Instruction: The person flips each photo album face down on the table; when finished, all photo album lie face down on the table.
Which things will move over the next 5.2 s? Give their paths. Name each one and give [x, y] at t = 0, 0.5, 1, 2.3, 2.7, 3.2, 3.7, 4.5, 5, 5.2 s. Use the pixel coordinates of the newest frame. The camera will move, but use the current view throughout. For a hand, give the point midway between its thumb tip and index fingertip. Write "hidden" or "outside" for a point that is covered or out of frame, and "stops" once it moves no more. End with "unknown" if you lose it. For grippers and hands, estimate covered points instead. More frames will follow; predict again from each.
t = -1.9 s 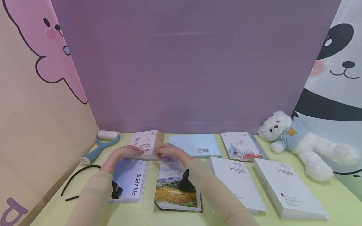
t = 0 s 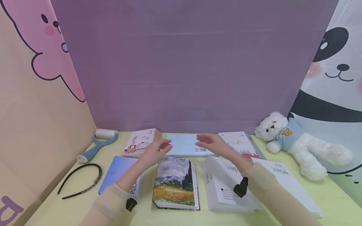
white photo album: [284, 185] [284, 185] [284, 185] [284, 185] [279, 186] [280, 186] [279, 181] [274, 172] [278, 173] [280, 173]
left hand: [180, 143] [204, 153] [234, 163] [270, 182] [271, 184] [272, 185] [271, 179] [270, 167] [276, 164] [277, 165]
right hand: [203, 140] [226, 152] [250, 161] [282, 187] [282, 194] [282, 196] [284, 186] [288, 172] [295, 165] [295, 166]

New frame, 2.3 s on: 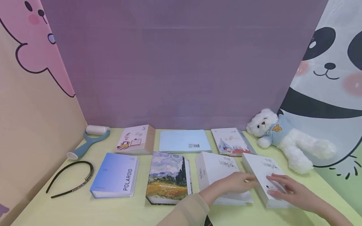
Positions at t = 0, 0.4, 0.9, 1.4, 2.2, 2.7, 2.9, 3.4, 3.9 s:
white photo album: [270, 179] [270, 179] [270, 180] [269, 175] [265, 167] [269, 167] [270, 168] [275, 169] [275, 171]
left hand: [261, 176] [261, 178] [262, 179] [262, 173] [261, 162] [267, 159] [268, 160] [273, 169] [267, 176]
right hand: [271, 181] [271, 187] [271, 189] [274, 179] [277, 166] [284, 160] [285, 160] [290, 161] [298, 162]

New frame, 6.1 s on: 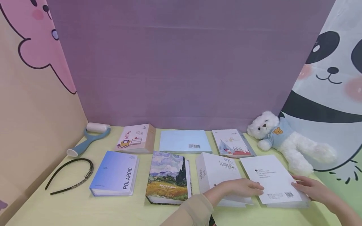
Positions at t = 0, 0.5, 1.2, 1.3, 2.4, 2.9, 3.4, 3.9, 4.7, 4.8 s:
white photo album: [222, 179] [222, 179] [222, 179] [222, 179] [222, 179] [222, 179] [222, 179] [220, 176] [212, 170] [212, 168]
left hand: [267, 187] [267, 186] [242, 170] [237, 166] [208, 168] [209, 173] [209, 172] [207, 167] [208, 160] [208, 158]

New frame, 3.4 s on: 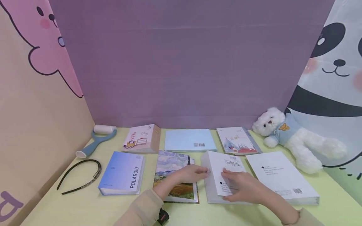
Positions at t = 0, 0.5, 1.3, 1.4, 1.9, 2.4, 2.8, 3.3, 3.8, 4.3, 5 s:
white photo album: [227, 176] [225, 174] [218, 167] [217, 166] [218, 164] [228, 164] [235, 164] [238, 166] [241, 168] [235, 172] [227, 176]
left hand: [215, 170] [213, 166] [213, 158] [213, 156] [215, 152] [223, 154] [233, 161] [236, 168] [237, 174] [224, 171] [219, 176]
right hand: [227, 182] [229, 175] [226, 166] [226, 165] [228, 162] [239, 155] [250, 152] [254, 154] [257, 159] [255, 168] [251, 175]

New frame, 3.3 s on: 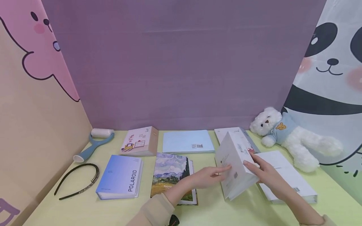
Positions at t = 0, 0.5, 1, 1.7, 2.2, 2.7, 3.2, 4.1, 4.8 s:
white photo album: [236, 166] [239, 168] [233, 173] [225, 177] stops
left hand: [234, 169] [235, 174] [222, 171] [218, 177] [219, 177] [220, 178] [219, 177] [194, 159] [171, 159]
right hand: [251, 154] [255, 159] [253, 168] [249, 175] [247, 171] [248, 169] [247, 168] [220, 156] [192, 162]

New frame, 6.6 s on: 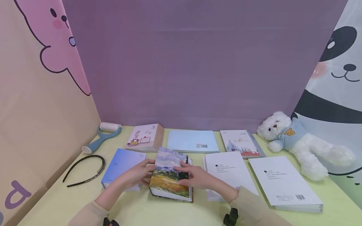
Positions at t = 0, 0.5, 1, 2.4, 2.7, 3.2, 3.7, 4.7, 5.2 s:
landscape painting photo album: [171, 174] [170, 171] [168, 168] [177, 166] [180, 167] [175, 173] stops
left hand: [165, 162] [165, 155] [161, 153] [174, 155] [178, 160] [175, 167] [173, 168] stops
right hand: [182, 172] [180, 168] [177, 164] [186, 153] [190, 154] [193, 161] [195, 165] [195, 168] [196, 168]

